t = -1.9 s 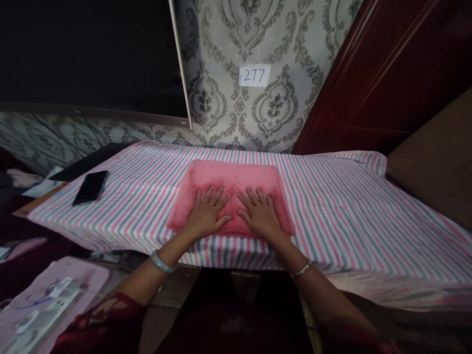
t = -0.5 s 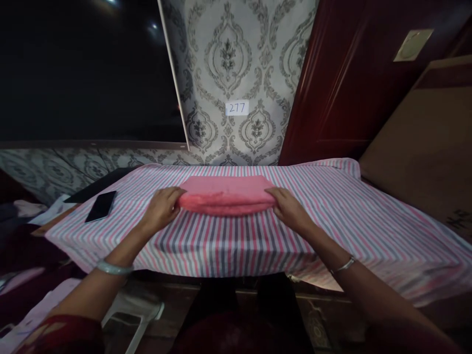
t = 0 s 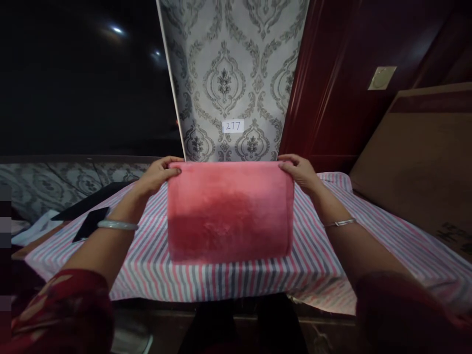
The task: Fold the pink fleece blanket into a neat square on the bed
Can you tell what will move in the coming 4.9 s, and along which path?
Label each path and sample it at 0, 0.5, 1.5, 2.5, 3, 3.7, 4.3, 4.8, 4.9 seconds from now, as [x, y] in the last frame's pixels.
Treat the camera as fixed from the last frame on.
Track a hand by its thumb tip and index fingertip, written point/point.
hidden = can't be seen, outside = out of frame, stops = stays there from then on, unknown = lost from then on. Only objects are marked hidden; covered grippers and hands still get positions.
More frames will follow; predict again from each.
pink fleece blanket: [230, 210] [228, 213] [232, 230] [233, 225] stops
left hand: [183, 173]/[183, 164] [195, 173]/[192, 170] [207, 188]/[203, 192] [230, 197]/[229, 192] [223, 201]/[218, 195] [215, 196]/[211, 191] [236, 235]/[237, 219] [206, 228]/[207, 216] [205, 228]/[206, 217]
right hand: [278, 166]/[278, 160] [265, 170]/[266, 173] [262, 192]/[263, 200] [242, 198]/[239, 193] [248, 201]/[249, 198] [255, 198]/[256, 194] [238, 232]/[237, 218] [263, 229]/[262, 217] [264, 228]/[262, 218]

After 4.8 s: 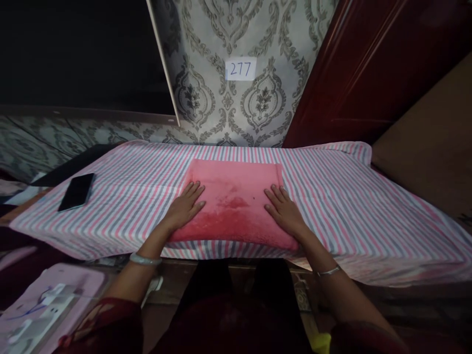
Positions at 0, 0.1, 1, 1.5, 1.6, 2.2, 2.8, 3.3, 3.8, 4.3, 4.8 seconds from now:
pink fleece blanket: [234, 202] [234, 202] [232, 204] [231, 201] [232, 187] stops
left hand: [202, 201]/[203, 187] [201, 201]/[203, 189] [194, 174]/[195, 176] [192, 172]/[193, 168] [188, 160]/[187, 153] [186, 188]/[183, 190] [196, 192]/[194, 188] [229, 180]/[224, 166] [228, 181]/[224, 168] [225, 173]/[223, 169] [221, 161]/[220, 158]
right hand: [265, 203]/[264, 190] [266, 203]/[264, 191] [274, 182]/[273, 180] [273, 176]/[274, 178] [282, 164]/[281, 164] [282, 201]/[276, 194] [281, 198]/[281, 189] [237, 181]/[237, 169] [248, 175]/[254, 166] [250, 171]/[255, 167] [249, 160]/[251, 164]

